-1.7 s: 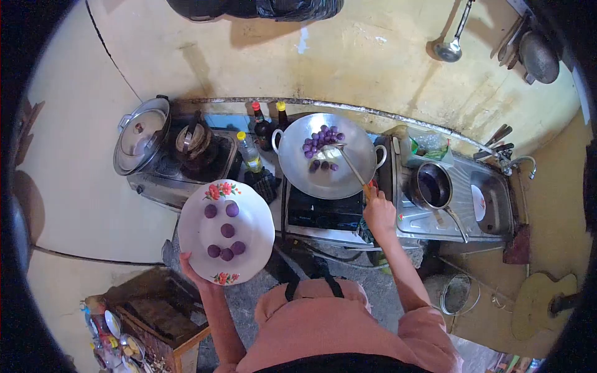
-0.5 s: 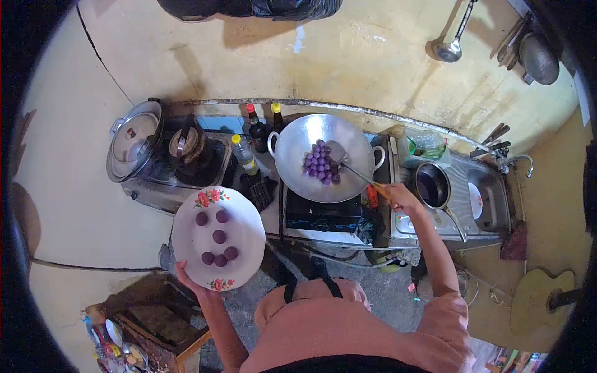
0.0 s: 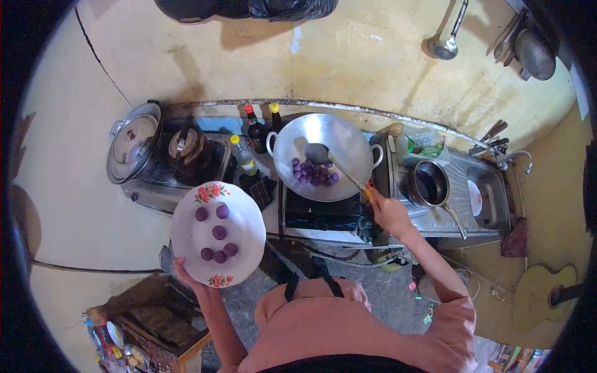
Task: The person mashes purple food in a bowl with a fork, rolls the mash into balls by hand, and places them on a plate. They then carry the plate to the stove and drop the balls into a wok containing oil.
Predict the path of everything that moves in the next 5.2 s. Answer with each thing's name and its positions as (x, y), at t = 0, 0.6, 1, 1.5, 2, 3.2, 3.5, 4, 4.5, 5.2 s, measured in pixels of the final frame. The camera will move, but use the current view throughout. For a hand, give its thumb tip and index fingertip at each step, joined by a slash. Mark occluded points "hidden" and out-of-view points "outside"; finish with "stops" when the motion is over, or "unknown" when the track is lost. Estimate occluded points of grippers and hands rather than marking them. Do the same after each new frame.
metal spatula with wooden handle: (346, 173) (359, 174) (344, 178) (362, 165) (353, 178) (371, 167) (359, 172) (343, 178) (341, 183) (345, 186)
batch of glossy purple balls: (314, 173) (320, 164) (311, 167) (319, 168) (319, 166) (321, 166) (321, 165) (310, 168) (317, 173) (336, 161)
right hand: (374, 201)/(373, 192) (377, 188)/(374, 194) (365, 192)/(361, 193) (379, 189)/(380, 183) (373, 192)/(367, 195) (382, 183)/(382, 180) (373, 188)/(370, 189) (365, 194)/(358, 196) (364, 210)/(363, 200) (362, 212)/(363, 205)

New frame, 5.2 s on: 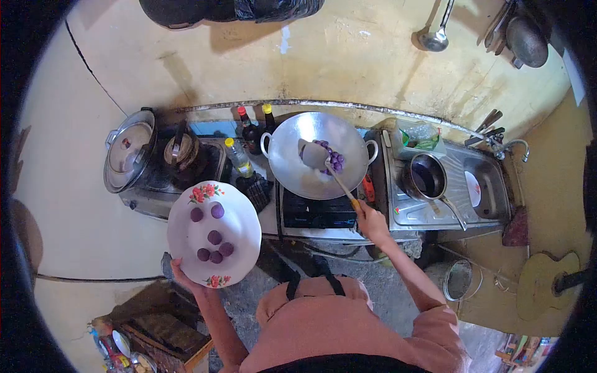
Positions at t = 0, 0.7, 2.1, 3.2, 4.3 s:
white floral plate with purple balls: (215, 234) (219, 234) (230, 235) (227, 236) (235, 237)
metal spatula with wooden handle: (340, 183) (359, 157) (364, 189) (356, 182) (342, 162)
left hand: (176, 258)/(184, 240) (181, 257)/(190, 238) (190, 258)/(198, 237) (187, 260)/(197, 240) (196, 261)/(204, 239)
right hand: (358, 209)/(360, 201) (384, 194)/(379, 177) (400, 223)/(390, 204) (395, 215)/(382, 196) (369, 190)/(361, 175)

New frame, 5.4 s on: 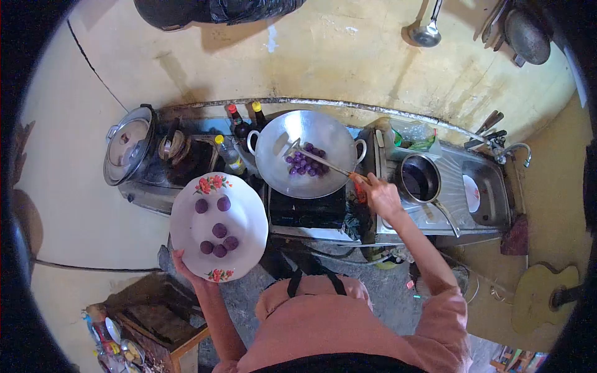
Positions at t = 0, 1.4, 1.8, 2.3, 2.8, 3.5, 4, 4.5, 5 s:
white floral plate with purple balls: (219, 227) (215, 233) (214, 230) (213, 225) (205, 228) (205, 230) (208, 227) (206, 229) (211, 229)
metal spatula with wooden handle: (326, 163) (335, 155) (356, 161) (364, 167) (359, 148) (360, 146) (356, 163) (352, 162) (345, 160)
left hand: (176, 248)/(187, 229) (176, 259)/(183, 239) (177, 253)/(184, 234) (174, 247)/(184, 227) (168, 251)/(176, 233) (169, 253)/(176, 235) (171, 251)/(178, 233) stops
right hand: (371, 192)/(356, 174) (381, 163)/(362, 154) (402, 182)/(390, 170) (409, 185)/(395, 176) (406, 160)/(390, 153) (406, 155)/(390, 149) (400, 176)/(387, 169) (396, 178)/(383, 169) (382, 179)/(371, 169)

